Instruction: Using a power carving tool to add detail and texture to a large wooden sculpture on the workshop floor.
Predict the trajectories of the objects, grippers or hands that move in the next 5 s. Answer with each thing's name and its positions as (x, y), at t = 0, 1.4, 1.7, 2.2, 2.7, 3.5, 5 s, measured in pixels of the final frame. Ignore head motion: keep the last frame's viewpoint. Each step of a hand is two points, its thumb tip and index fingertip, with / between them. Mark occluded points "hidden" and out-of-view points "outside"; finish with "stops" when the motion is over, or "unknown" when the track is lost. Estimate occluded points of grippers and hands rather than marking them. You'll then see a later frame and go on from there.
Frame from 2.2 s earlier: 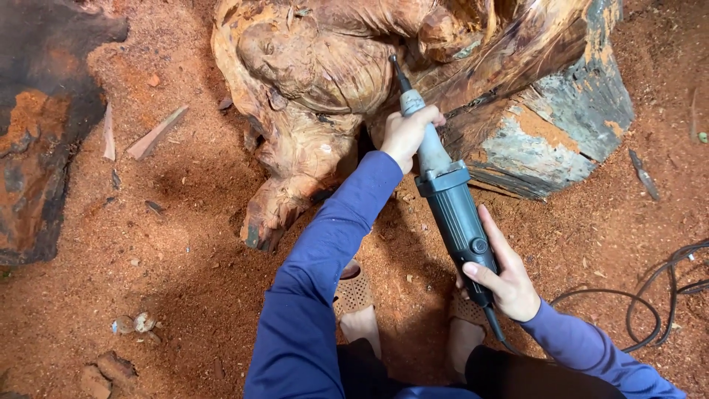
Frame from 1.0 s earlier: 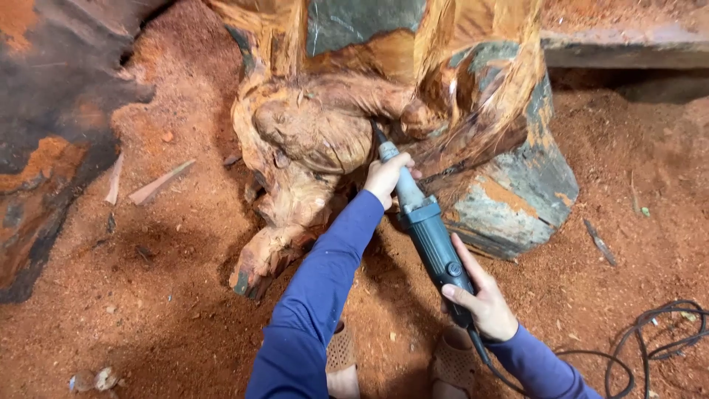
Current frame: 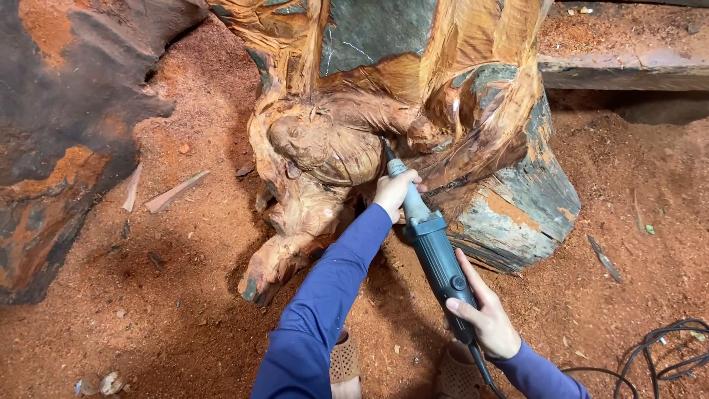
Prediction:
teal and grey corded die grinder: (430, 236) (430, 240) (430, 242) (431, 254) (435, 277) (438, 256) (414, 355)
left hand: (415, 178)/(416, 179) (418, 183)/(419, 183) (417, 183)/(418, 184) (415, 195)/(412, 199) (417, 218)/(410, 217) (439, 188)/(444, 178) (398, 280)/(397, 271)
right hand: (448, 306)/(458, 250) (450, 310)/(459, 253) (454, 312)/(463, 256) (458, 325)/(463, 268) (460, 347)/(464, 286) (449, 326)/(440, 298) outside/(413, 366)

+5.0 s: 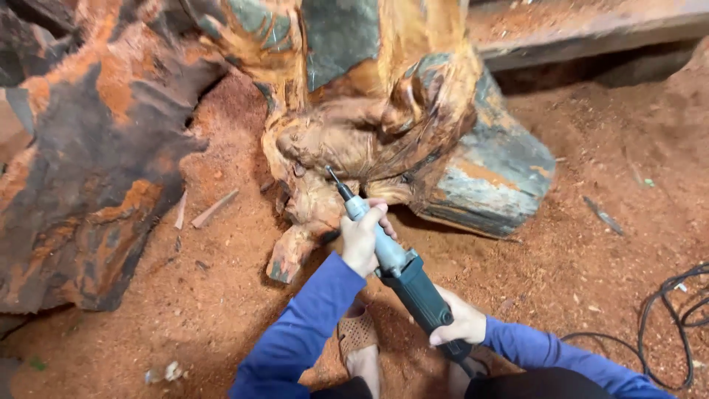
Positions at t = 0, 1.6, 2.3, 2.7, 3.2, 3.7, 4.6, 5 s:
teal and grey corded die grinder: (403, 273) hidden (500, 170) (459, 173) (439, 168) (421, 150) (421, 158) (420, 162)
large carved wooden root sculpture: (379, 116) (387, 118) (378, 124) (394, 113) stops
left hand: (380, 208)/(380, 204) (298, 244)/(280, 251) (305, 280)/(282, 265) (363, 243)/(369, 234) (438, 108)/(441, 114) (428, 101)/(428, 107) (426, 112)/(432, 115) (425, 116)/(434, 117)

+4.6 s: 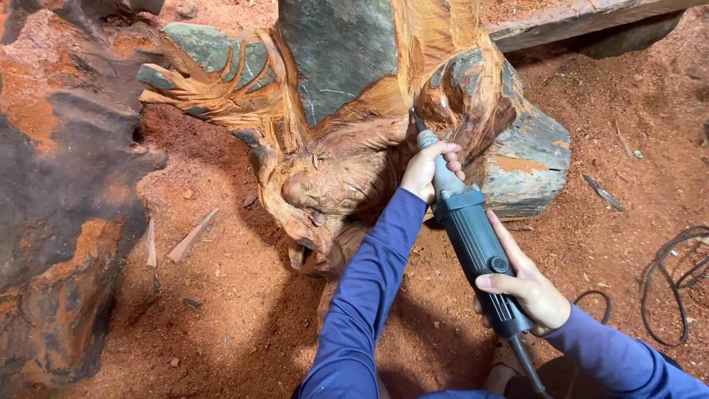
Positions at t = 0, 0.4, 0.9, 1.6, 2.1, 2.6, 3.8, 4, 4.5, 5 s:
teal and grey corded die grinder: (462, 213) (459, 215) (459, 214) (458, 215) (454, 214) (454, 215) (429, 233) stops
left hand: (449, 145)/(456, 145) (447, 147)/(454, 143) (450, 147)/(455, 144) (447, 149)/(456, 144) (446, 146)/(453, 149) (446, 148)/(449, 150) (424, 167)/(414, 165) (428, 168)/(419, 168) (423, 171)/(418, 166) (420, 170)/(421, 164)
right hand: (483, 285)/(487, 208) (481, 288)/(487, 212) (477, 288)/(487, 213) (475, 288)/(486, 211) (467, 286)/(481, 210) (469, 289)/(482, 212) (436, 299)/(455, 245) stops

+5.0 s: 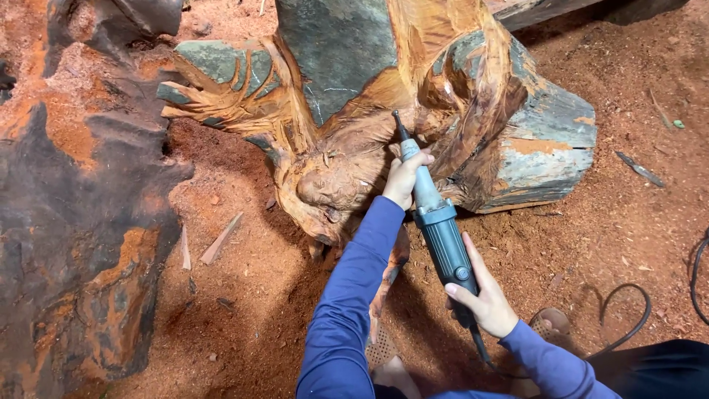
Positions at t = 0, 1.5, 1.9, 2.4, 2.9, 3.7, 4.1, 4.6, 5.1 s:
teal and grey corded die grinder: (438, 223) (484, 238) (468, 220) (459, 215) (468, 216) (470, 216) (471, 216) (460, 215) (463, 211)
left hand: (427, 158)/(429, 153) (455, 182)/(457, 175) (420, 173)/(422, 168) (413, 170)/(419, 159) (423, 171)/(429, 154) (426, 173)/(428, 154) (428, 173)/(429, 154) (414, 177)/(415, 176) (416, 175)/(418, 161)
right hand: (450, 290)/(466, 233) (522, 362)/(494, 348) (522, 278)/(509, 211) (517, 275)/(495, 219) (522, 278)/(503, 220) (526, 277)/(505, 220) (527, 277)/(506, 219) (519, 273)/(494, 220) (522, 269)/(497, 215)

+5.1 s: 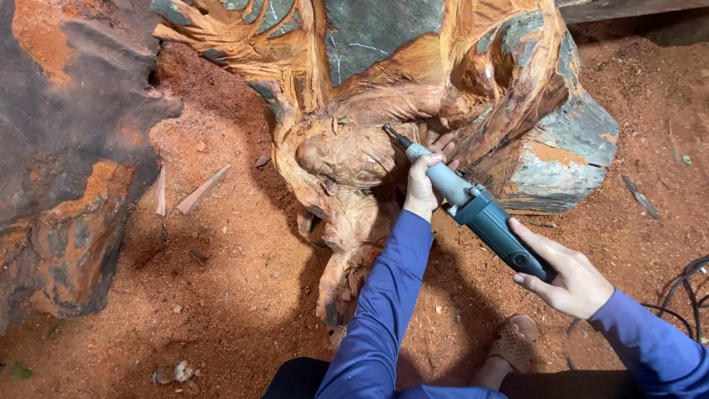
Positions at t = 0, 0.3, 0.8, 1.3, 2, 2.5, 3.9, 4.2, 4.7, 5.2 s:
left hand: (436, 158)/(442, 145) (431, 161)/(431, 159) (432, 161)/(430, 157) (436, 157)/(444, 135) (429, 158)/(434, 145) (440, 158)/(450, 137) (447, 158)/(453, 140) stops

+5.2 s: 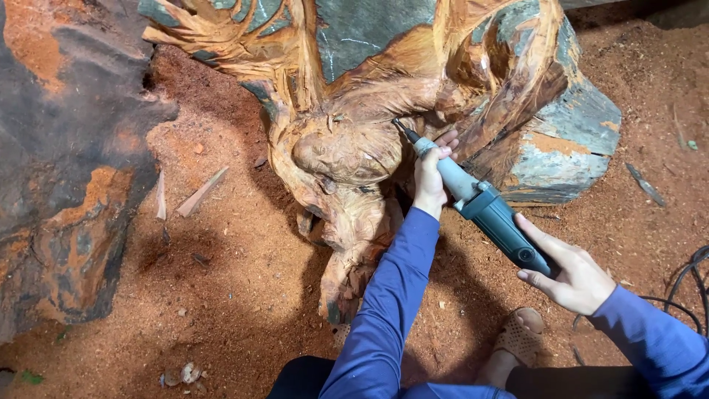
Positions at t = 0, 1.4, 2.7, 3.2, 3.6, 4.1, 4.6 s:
teal and grey corded die grinder: (483, 204) (491, 202) (478, 207) (523, 225) (514, 233) (506, 234) (514, 252)
left hand: (446, 153)/(454, 134) (450, 146)/(449, 144) (437, 148)/(443, 134) (471, 166)/(471, 156) (457, 186)/(458, 180) (447, 193)/(445, 186) (460, 202)/(460, 197)
right hand: (526, 277)/(519, 216) (536, 279)/(528, 215) (538, 288)/(522, 216) (602, 288)/(565, 227) (596, 284)/(560, 230) (586, 268)/(561, 229) outside

